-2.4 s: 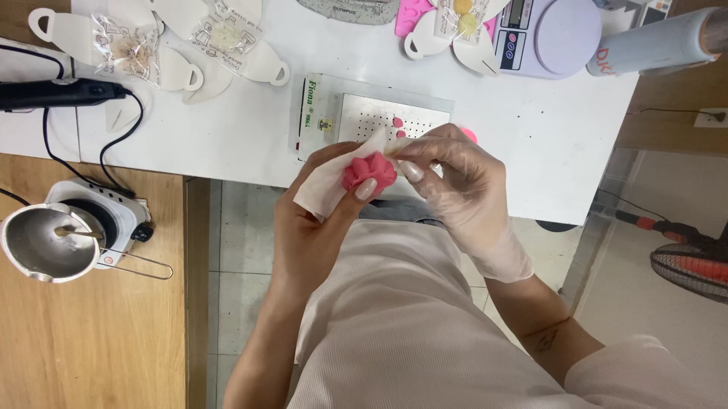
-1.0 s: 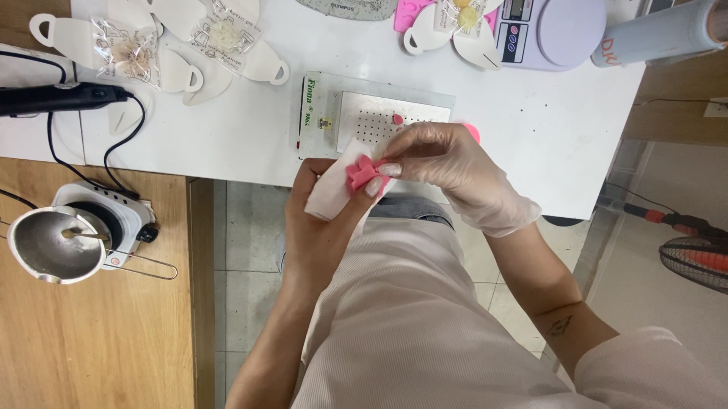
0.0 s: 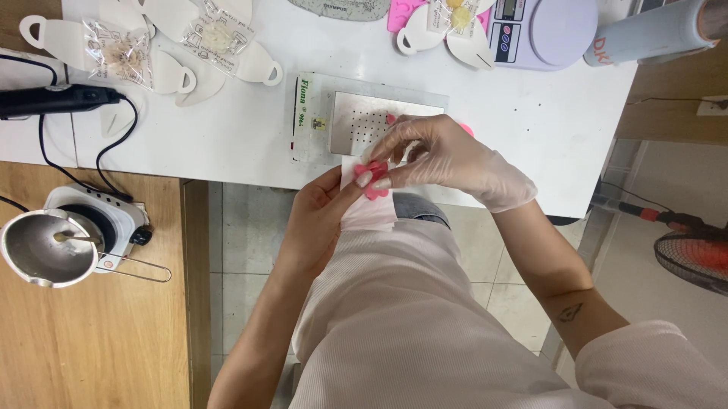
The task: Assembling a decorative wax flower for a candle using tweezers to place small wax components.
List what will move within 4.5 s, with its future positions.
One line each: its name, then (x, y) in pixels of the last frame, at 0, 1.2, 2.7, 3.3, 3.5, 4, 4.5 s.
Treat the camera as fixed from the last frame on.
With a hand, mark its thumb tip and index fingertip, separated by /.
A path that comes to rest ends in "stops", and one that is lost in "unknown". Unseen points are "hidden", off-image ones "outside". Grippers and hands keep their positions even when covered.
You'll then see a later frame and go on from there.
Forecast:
pink wax flower: (372, 180) (369, 158) (376, 159) (381, 159) stops
white folded tissue: (369, 202) (363, 159) (376, 164) (381, 168) (382, 167) (380, 165) (379, 161)
left hand: (362, 178)/(372, 165) (340, 149)/(365, 132) (374, 162)/(373, 137) (378, 165)/(377, 139) (379, 164)/(377, 139) (377, 162)/(375, 139) (382, 159)/(375, 132)
right hand: (378, 189)/(372, 166) (384, 150)/(375, 129) (380, 145)/(375, 131) (393, 140)/(385, 123) (395, 141)/(389, 124) (396, 132)/(387, 118) (392, 138)/(395, 123)

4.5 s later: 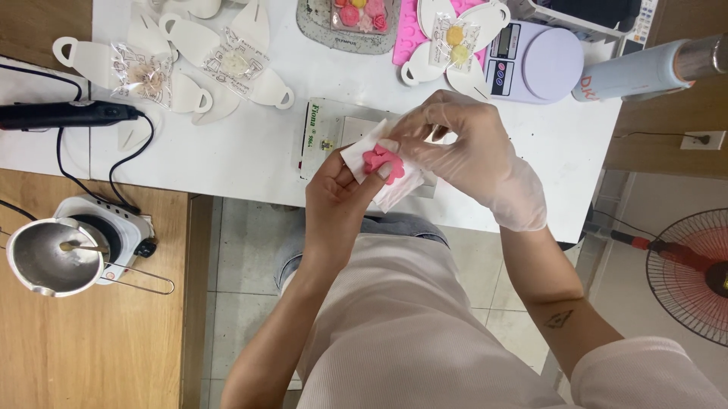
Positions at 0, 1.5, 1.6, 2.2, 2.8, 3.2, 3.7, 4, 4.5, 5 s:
pink wax flower: (383, 164) (367, 147) (368, 147) (367, 146) (372, 148) (381, 159) (383, 170) (381, 171) (386, 181) (385, 179)
white folded tissue: (382, 170) (364, 151) (364, 150) (363, 150) (368, 152) (379, 170) (383, 178) (380, 174) (385, 188) (384, 190)
small pink wax petal: hidden hidden hidden hidden hidden hidden hidden (396, 129) (415, 150) (410, 171)
left hand: (385, 168)/(379, 144) (371, 150)/(361, 131) (371, 150)/(361, 131) (369, 153)/(361, 131) (376, 155)/(365, 126) (376, 166)/(379, 143) (376, 164)/(382, 149) (374, 164)/(381, 146) (390, 185)/(388, 155) (390, 185)/(389, 165)
right hand: (394, 148)/(397, 135) (370, 124)/(372, 125) (370, 124)/(372, 126) (377, 116)/(377, 118) (382, 140)/(369, 122) (389, 145)/(373, 126) (397, 153)/(380, 141) (410, 139)/(407, 122) (431, 153)/(429, 140) (423, 170)/(430, 160)

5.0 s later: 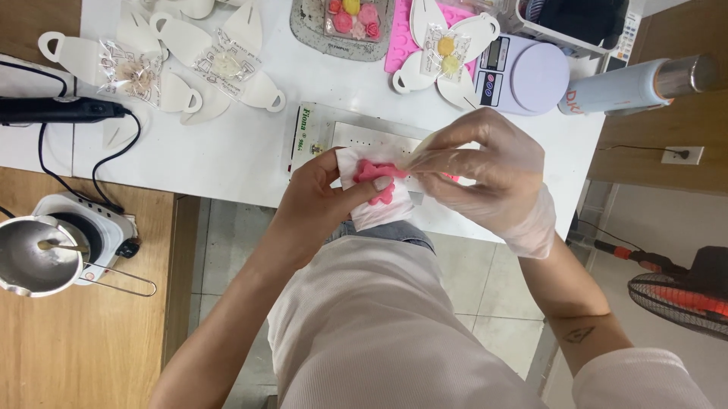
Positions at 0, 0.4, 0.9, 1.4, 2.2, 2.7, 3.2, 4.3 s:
pink wax flower: (375, 181) (382, 191) (378, 187) (383, 197) (384, 199) (375, 179) (354, 166) (401, 211)
white folded tissue: (374, 192) (380, 200) (374, 195) (378, 203) (379, 202) (374, 172) (351, 161) (351, 159)
small pink wax petal: (400, 173) (389, 174) hidden hidden (391, 174) (415, 145) (408, 162) (425, 182)
left hand: (380, 187)/(379, 167) (388, 197)/(395, 177) (384, 194)/(386, 172) (388, 204)/(392, 193) (372, 172)/(390, 173) (370, 174)/(358, 130) (361, 176)/(350, 146) (397, 212)/(409, 188)
right hand: (414, 172)/(421, 162) (405, 175)/(400, 159) (403, 177)/(404, 159) (411, 187)/(391, 166) (400, 182)/(400, 164) (423, 151)/(424, 138) (415, 170)/(414, 160) (432, 188)/(437, 171)

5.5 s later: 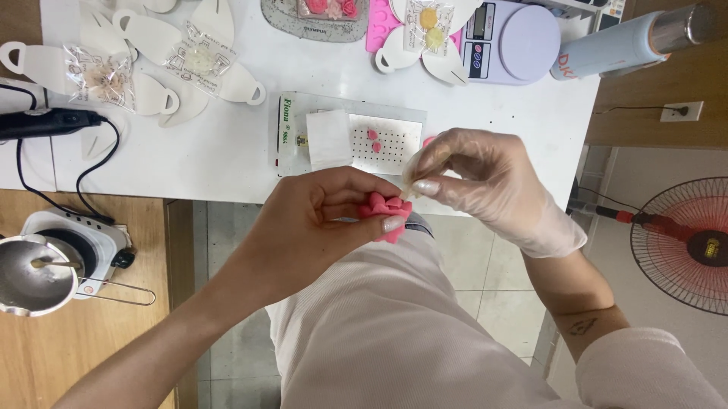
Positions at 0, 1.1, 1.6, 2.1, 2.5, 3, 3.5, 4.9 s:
pink wax flower: (386, 215) (379, 197) (383, 201) (384, 192) (386, 188) (386, 187) (386, 188) (333, 184)
small pink wax petal: hidden (387, 181) hidden hidden hidden hidden hidden (352, 169)
left hand: (388, 222)/(396, 201) (379, 199)/(375, 174) (388, 207)/(386, 172) (385, 195)/(394, 161) (388, 193)/(386, 159) (388, 193)/(386, 159) (387, 191)/(388, 159) (331, 182)/(331, 159)
right hand: (421, 189)/(422, 173) (403, 182)/(391, 170) (401, 182)/(392, 181) (398, 173)/(397, 172) (394, 167)/(393, 166) (396, 167)/(397, 165) (401, 170)/(400, 168) (361, 164)/(353, 159)

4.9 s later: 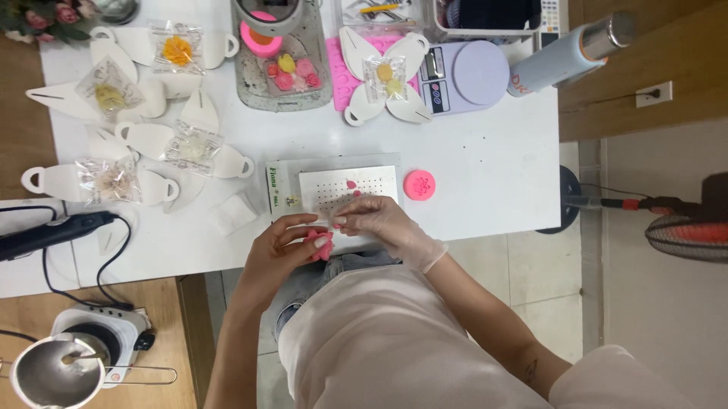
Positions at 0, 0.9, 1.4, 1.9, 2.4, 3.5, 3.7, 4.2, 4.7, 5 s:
pink wax flower: (320, 243) (252, 239) (194, 281) hidden hidden hidden hidden hidden hidden hidden
left hand: (317, 242)/(317, 220) (239, 220)/(248, 216) (164, 268)/(181, 257) unknown
right hand: (346, 220)/(339, 215) (330, 182)/(318, 194) unknown

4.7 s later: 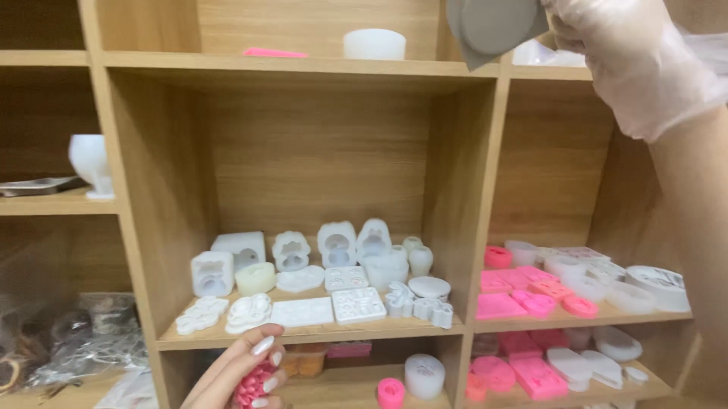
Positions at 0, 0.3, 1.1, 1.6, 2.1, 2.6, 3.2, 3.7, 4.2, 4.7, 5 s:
pink wax flower: (255, 384) outside outside outside outside outside outside outside outside outside outside
square metal plate with round recess: (497, 18) (510, 282) outside outside outside outside stops
left hand: (258, 352)/(276, 333) outside/(356, 401) outside outside outside outside outside outside outside outside outside
right hand: (531, 56)/(525, 44) (561, 349)/(532, 321) unknown

